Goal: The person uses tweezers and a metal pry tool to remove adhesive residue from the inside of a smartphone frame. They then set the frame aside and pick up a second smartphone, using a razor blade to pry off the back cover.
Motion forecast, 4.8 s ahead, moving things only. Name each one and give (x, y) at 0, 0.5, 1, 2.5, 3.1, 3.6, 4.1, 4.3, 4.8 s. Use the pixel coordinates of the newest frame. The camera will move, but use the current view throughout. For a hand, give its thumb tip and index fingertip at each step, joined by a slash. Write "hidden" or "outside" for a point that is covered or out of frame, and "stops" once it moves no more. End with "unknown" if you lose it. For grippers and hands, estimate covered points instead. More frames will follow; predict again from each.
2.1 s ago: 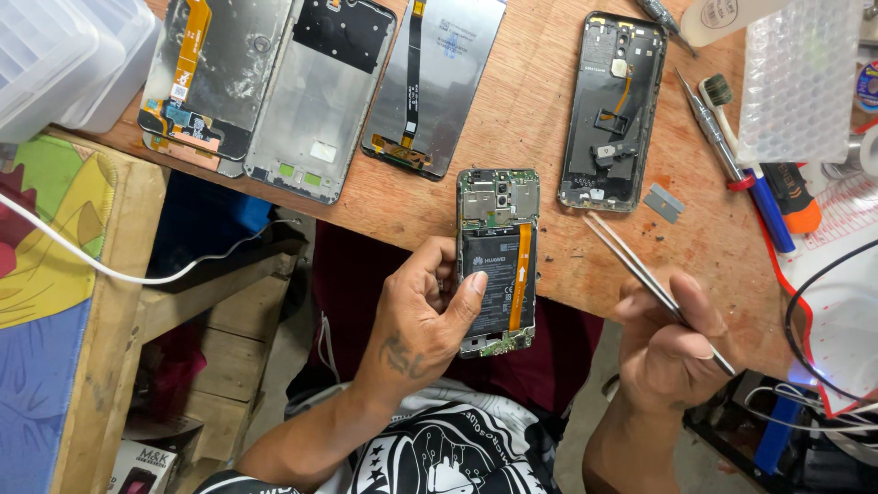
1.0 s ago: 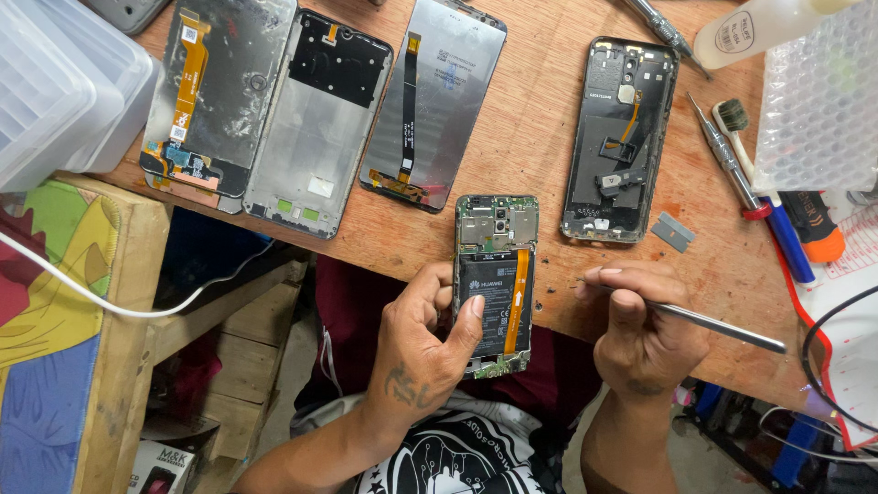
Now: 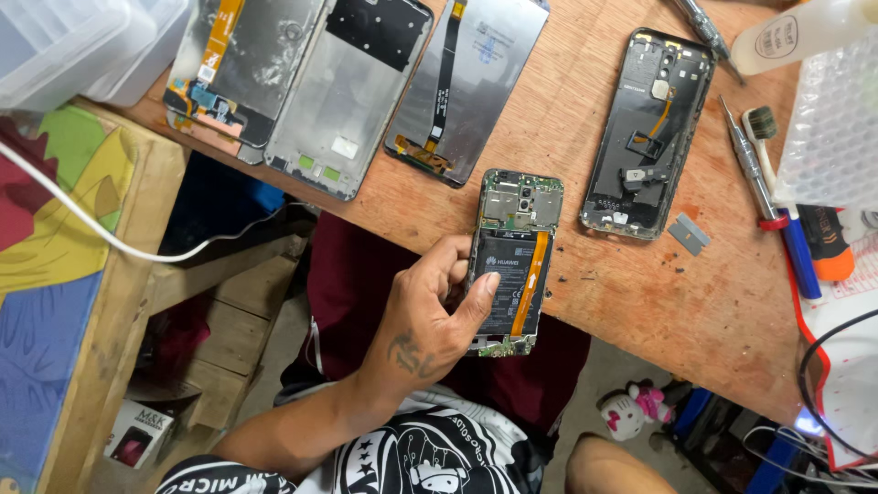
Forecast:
opened phone frame with battery: (513, 262) (518, 259) (513, 262) (527, 252) (670, 163) (777, 111) (752, 131) (765, 136) (717, 139)
metal tweezers: hidden hidden hidden (654, 268) (703, 270) (824, 240) (780, 205) (837, 218) (785, 202)
left hand: (496, 279)/(496, 264) (500, 272)/(503, 260) (496, 274)/(502, 258) (516, 275)/(515, 248) (692, 182)/(649, 181) (712, 142)/(704, 101) (685, 154)/(698, 131) (657, 165)/(662, 127) (646, 174)/(659, 125)
right hand: (741, 331)/(724, 297) (695, 332)/(711, 307) (688, 332)/(733, 309) (643, 277)/(662, 262) (622, 283)/(683, 240) (767, 208)/(762, 218) (754, 202)/(739, 228) (793, 208)/(770, 227) (749, 195)/(729, 214)

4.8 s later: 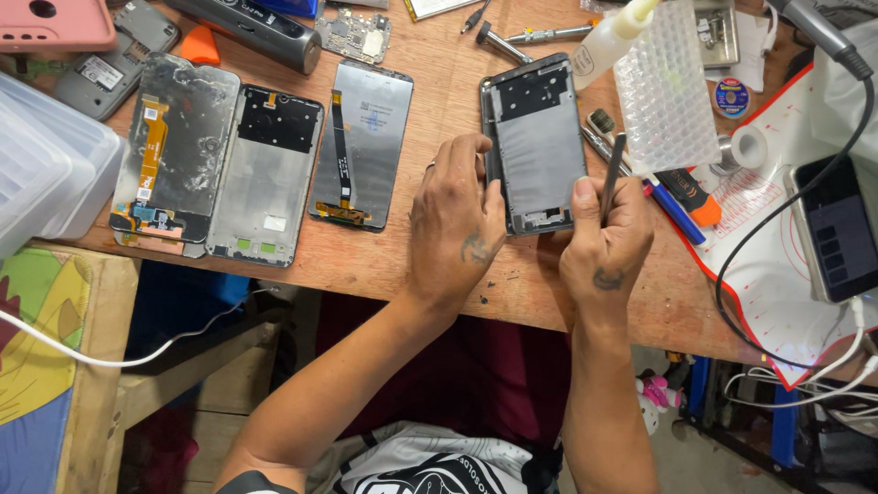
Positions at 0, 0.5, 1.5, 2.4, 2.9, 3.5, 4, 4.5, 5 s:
opened phone frame with battery: (538, 145) (513, 144) (496, 144) (469, 113) (491, 105) (476, 132) (248, 164) (251, 179) (251, 179)
display panel with black ribbon cable: (361, 145) (361, 145) (361, 145) (361, 145) (361, 145) (361, 145) (361, 145) (361, 145) (385, 127)
metal tweezers: (612, 176) (564, 179) (541, 190) (615, 172) (606, 191) (615, 193) (607, 190) (607, 192) (590, 198)
left hand: (494, 185)/(489, 148) (480, 185)/(477, 146) (474, 188)/(465, 136) (527, 153)/(454, 68) (509, 141)/(469, 51) (499, 171)/(454, 83) (300, 172)/(215, 103) (349, 156)/(319, 151) (402, 166)/(402, 172)
right hand: (585, 179)/(582, 198) (553, 179)/(570, 218) (537, 187)/(539, 157) (586, 167)/(573, 145) (579, 185)/(566, 163) (585, 183)/(570, 166) (580, 181)/(566, 164) (577, 182)/(563, 166) (563, 190)/(550, 171)

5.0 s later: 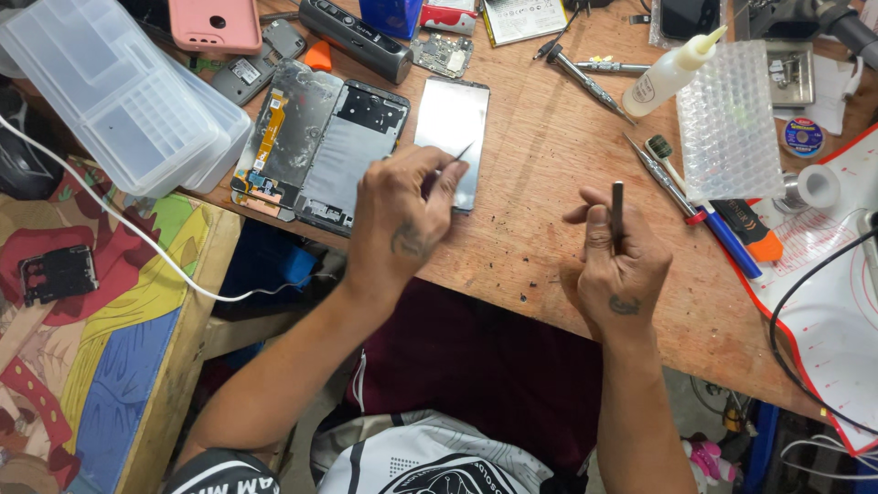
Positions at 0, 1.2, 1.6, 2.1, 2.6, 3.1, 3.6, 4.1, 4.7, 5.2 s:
display panel with black ribbon cable: (450, 137) (448, 154) (262, 124) (283, 127) stops
metal tweezers: (617, 217) (536, 258) (523, 251) (531, 211) (691, 245) (637, 247) (639, 235) (648, 226) (674, 240) (693, 257)
razor blade: (589, 228) (589, 228) (589, 228) (589, 228) (589, 228) (609, 227) (607, 229) (629, 224) (637, 229) (659, 225)
left hand: (459, 166)/(457, 173) (420, 233)/(420, 207) (221, 146)/(202, 126) (243, 171)/(193, 147) (506, 244)/(467, 178) (508, 256)/(488, 192) (481, 235)/(459, 182) (595, 334)/(593, 267) (581, 313)/(557, 239) (514, 236)/(490, 186)
right hand: (593, 207)/(584, 192) (558, 235)/(539, 242) (548, 230)/(537, 237) (566, 210)/(566, 213) (698, 251)/(681, 255) (616, 237)/(635, 215) (608, 242)/(637, 237) (637, 231)/(662, 233) (634, 242)/(659, 235) (657, 226)/(660, 211)

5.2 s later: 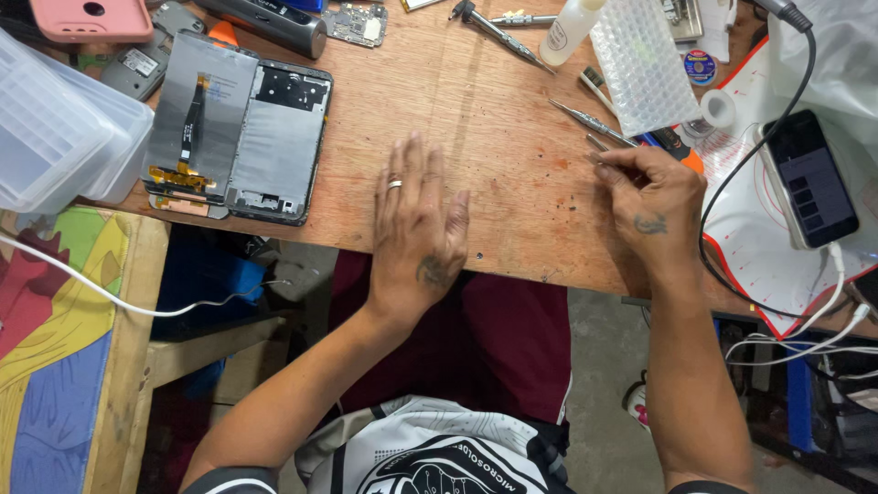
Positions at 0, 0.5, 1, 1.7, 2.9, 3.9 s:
razor blade: (595, 158) (607, 298) (536, 204) (676, 261) (535, 172) (490, 148)
left hand: (461, 195)/(430, 150) (602, 443)/(636, 426) (445, 165)/(461, 138) (649, 399)/(671, 372) (584, 311)/(552, 337) (439, 167)/(440, 162)
right hand: (596, 165)/(597, 151) (622, 305)/(605, 289) (557, 211)/(548, 203) (683, 261)/(690, 256) (545, 183)/(553, 170) unknown

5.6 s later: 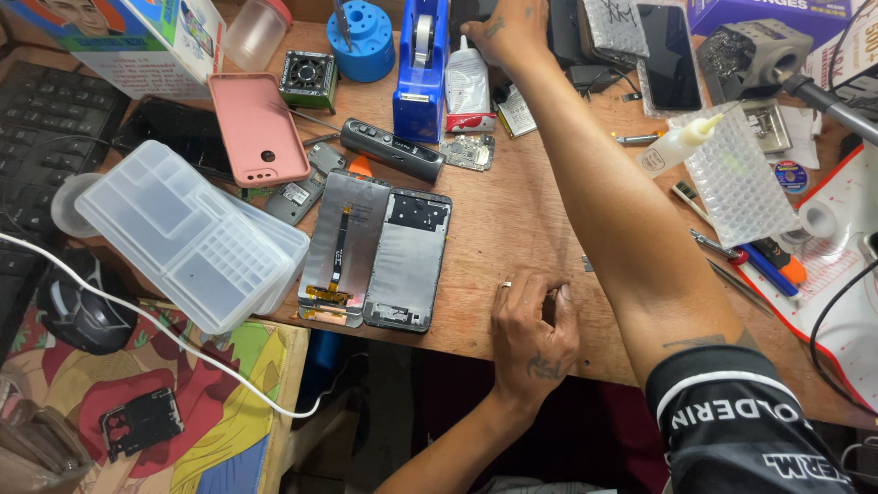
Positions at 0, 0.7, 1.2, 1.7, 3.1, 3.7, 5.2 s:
razor blade: (587, 263) (587, 263) (587, 263) (587, 263) (587, 263) (584, 262) (578, 318)
black smartphone with round camera: hidden (528, 38) (628, 236) (645, 309) (586, 322) (533, 315) (538, 303)
left hand: (565, 290)/(564, 285) (558, 289)/(559, 285) (539, 289)/(548, 279) (560, 301)/(568, 291) (574, 334)/(576, 338) (527, 311)/(542, 306) (514, 314)/(544, 313)

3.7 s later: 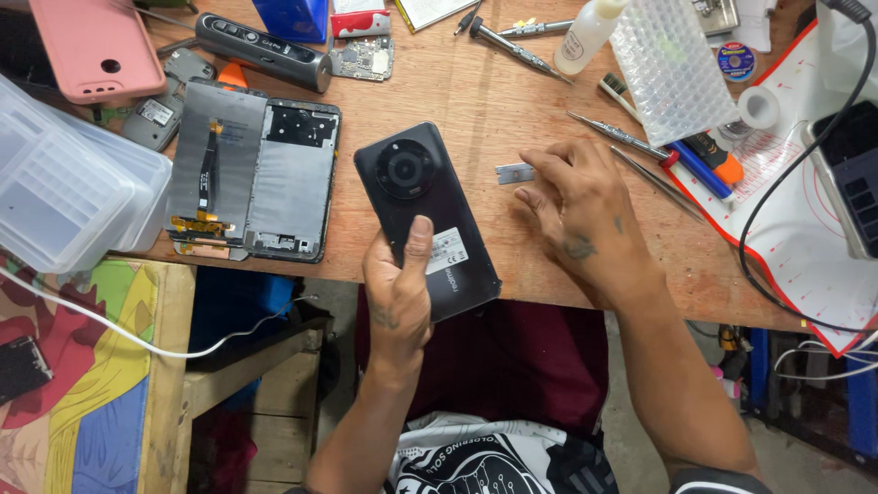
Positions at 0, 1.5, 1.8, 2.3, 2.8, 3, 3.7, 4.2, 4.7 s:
razor blade: (514, 173) (506, 233) (510, 238) (513, 250) (512, 245) (515, 253) (513, 241) (515, 243) (519, 249)
black smartphone with round camera: (427, 224) (431, 210) (434, 210) (439, 210) (437, 210) (431, 201) stops
left hand: (416, 219)/(439, 214) (399, 222)/(442, 222) (400, 223)/(443, 236) (411, 216)/(451, 211) (413, 208)/(448, 206) (405, 201)/(446, 195) (400, 201)/(448, 184) (376, 209)/(452, 185) (369, 209)/(455, 189)
right hand: (520, 195)/(523, 159) (505, 236)/(510, 225) (515, 238)/(518, 234) (519, 247)/(523, 245) (514, 244)/(521, 246) (514, 256)/(521, 254) (506, 244)/(513, 235) (510, 248)/(515, 239) (515, 254)/(516, 248)

